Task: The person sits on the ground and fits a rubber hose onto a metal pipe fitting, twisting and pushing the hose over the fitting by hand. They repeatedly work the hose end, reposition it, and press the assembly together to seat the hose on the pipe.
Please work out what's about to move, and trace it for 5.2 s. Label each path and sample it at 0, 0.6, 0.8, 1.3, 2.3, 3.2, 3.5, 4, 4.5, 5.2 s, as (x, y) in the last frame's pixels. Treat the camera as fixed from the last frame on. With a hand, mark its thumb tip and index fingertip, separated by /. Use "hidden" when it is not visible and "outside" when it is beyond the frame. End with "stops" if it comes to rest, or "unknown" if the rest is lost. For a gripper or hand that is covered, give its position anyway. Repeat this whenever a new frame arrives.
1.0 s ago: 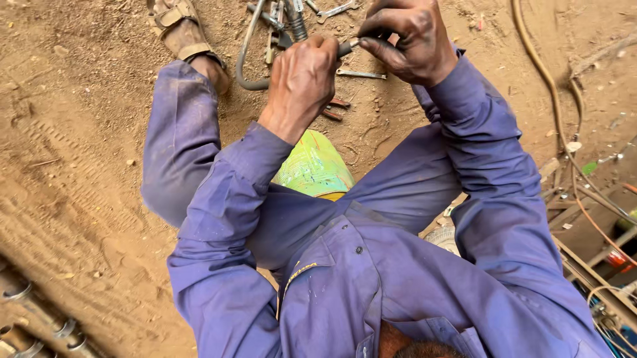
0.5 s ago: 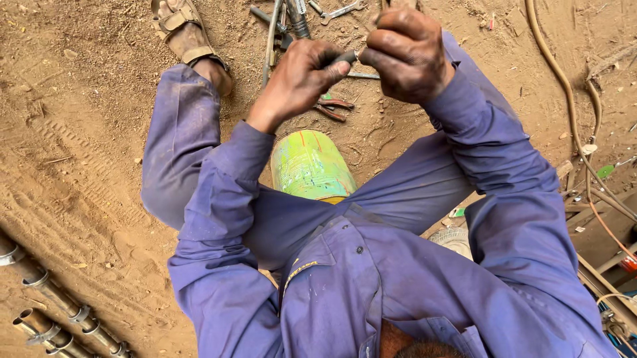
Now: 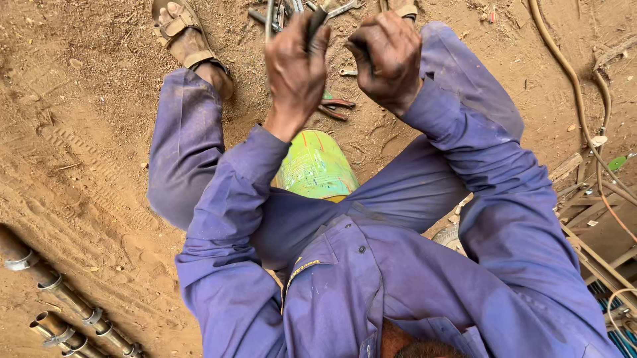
grey rubber hose with metal end: (269, 30) (257, 91) (266, 90) (263, 88) (243, 81) (259, 70) (239, 68) (233, 64) (236, 64) (236, 84)
left hand: (331, 26)/(325, 30) (342, 43)/(337, 42) (335, 34)/(338, 39) (334, 35)/(333, 31) (338, 48)/(331, 33) (341, 65)/(341, 67) (338, 55)/(339, 37) (334, 59)/(339, 36) (343, 74)/(347, 49) (332, 43)/(327, 26)
right hand: (348, 34)/(359, 34) (356, 29)/(356, 43) (352, 34)/(357, 51) (370, 26)/(378, 9) (361, 40)/(358, 32) (364, 52)/(373, 45) (361, 36)/(379, 64) (368, 54)/(368, 48) (369, 58)/(370, 62) (354, 45)/(353, 54)

